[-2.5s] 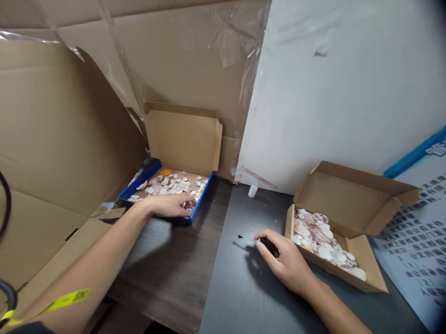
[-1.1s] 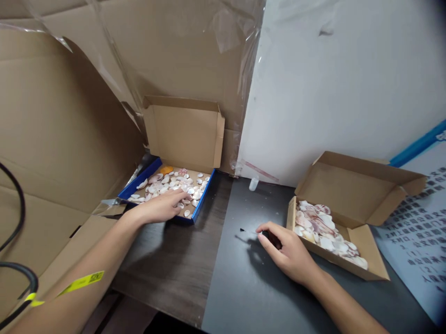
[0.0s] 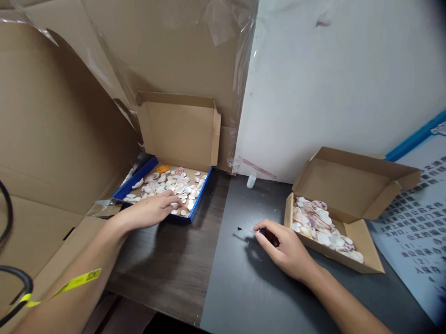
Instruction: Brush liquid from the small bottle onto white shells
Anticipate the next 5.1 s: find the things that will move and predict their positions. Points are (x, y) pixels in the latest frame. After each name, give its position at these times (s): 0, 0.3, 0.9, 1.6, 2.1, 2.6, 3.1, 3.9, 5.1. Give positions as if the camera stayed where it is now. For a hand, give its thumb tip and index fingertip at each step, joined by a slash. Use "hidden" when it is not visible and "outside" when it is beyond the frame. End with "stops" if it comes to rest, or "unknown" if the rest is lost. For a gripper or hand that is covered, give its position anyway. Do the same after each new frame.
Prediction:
black bottle cap with brush: (263, 233) (263, 231) (264, 232) (264, 232) (264, 232) (264, 232) (264, 232) (265, 231) (293, 219)
left hand: (172, 207)/(183, 209) (167, 211)/(179, 214) (167, 203)/(173, 202) (165, 207)/(166, 213) (172, 210)/(172, 213) (179, 194)/(177, 197) (173, 183)/(172, 183) (181, 185)/(185, 187) (191, 179)/(198, 180)
right hand: (258, 234)/(255, 234) (258, 234)/(255, 235) (258, 235)/(256, 235) (259, 235)/(256, 235) (258, 234)/(255, 235) (259, 235)/(256, 235) (259, 234)/(256, 234) (260, 233)/(256, 234) (290, 219)/(290, 214)

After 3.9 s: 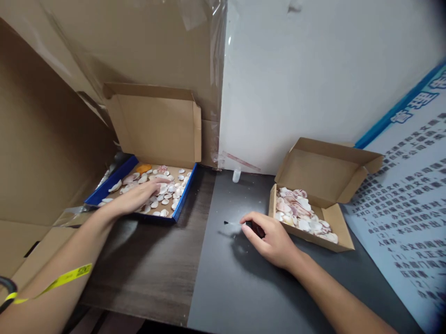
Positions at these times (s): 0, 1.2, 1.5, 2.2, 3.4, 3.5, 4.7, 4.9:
black bottle cap with brush: (249, 225) (275, 210) (278, 199) (288, 200) (274, 203) (274, 203) (278, 205) (279, 205)
small clear bottle: (236, 175) (236, 175) (236, 175) (256, 211) stops
left hand: (162, 185)/(168, 187) (172, 179)/(180, 179) (225, 182)/(231, 177) (261, 218)/(253, 214) (250, 225)/(253, 216) (251, 223)/(254, 216) (260, 214)/(257, 214) (261, 218)/(255, 212)
right hand: (244, 227)/(241, 228) (272, 211)/(272, 206) (272, 201)/(276, 197) (286, 204)/(284, 189) (274, 206)/(268, 197) (273, 206)/(269, 198) (275, 205)/(272, 202) (276, 204)/(273, 203)

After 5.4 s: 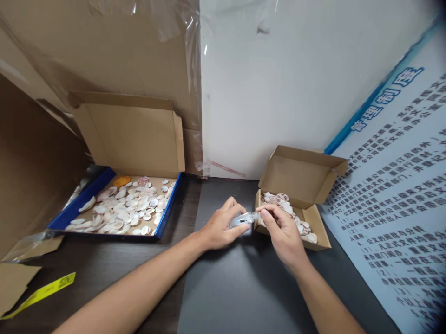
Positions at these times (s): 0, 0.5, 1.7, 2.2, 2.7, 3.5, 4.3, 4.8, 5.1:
black bottle cap with brush: (263, 214) (264, 214) (269, 208) (269, 210) (253, 219) (240, 229) (238, 233) stops
small clear bottle: (243, 219) (243, 220) (231, 184) stops
left hand: (249, 227)/(247, 219) (248, 225)/(246, 220) (232, 188)/(230, 186) (231, 189)/(228, 183) (216, 224)/(215, 213) (224, 226)/(220, 222) stops
right hand: (262, 211)/(257, 212) (266, 216)/(261, 211) (267, 210)/(266, 204) (266, 211)/(263, 205) (252, 222)/(249, 216) (237, 234)/(233, 227) (237, 238)/(231, 230) stops

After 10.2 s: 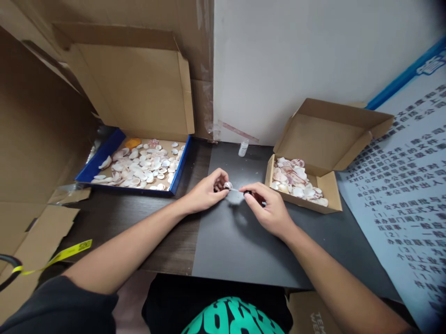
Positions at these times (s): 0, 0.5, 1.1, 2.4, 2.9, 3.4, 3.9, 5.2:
black bottle cap with brush: (248, 193) (249, 192) (253, 188) (256, 188) (255, 188) (251, 190) stops

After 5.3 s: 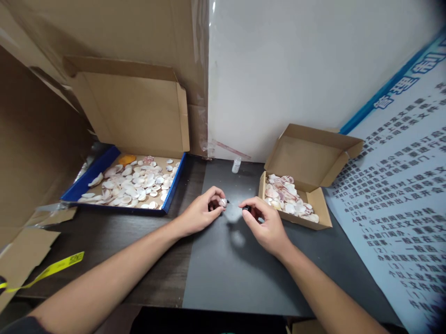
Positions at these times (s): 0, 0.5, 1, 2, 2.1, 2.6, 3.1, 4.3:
black bottle cap with brush: (247, 209) (246, 207) (243, 210) (238, 216) (240, 215) (244, 208) (240, 211) (243, 207)
right hand: (243, 212)/(239, 210) (244, 210)/(239, 207) (242, 213)/(236, 209) (235, 219)/(228, 213) (237, 219)/(231, 213) (242, 211)/(236, 207) (238, 214)/(232, 209) (240, 213)/(243, 209)

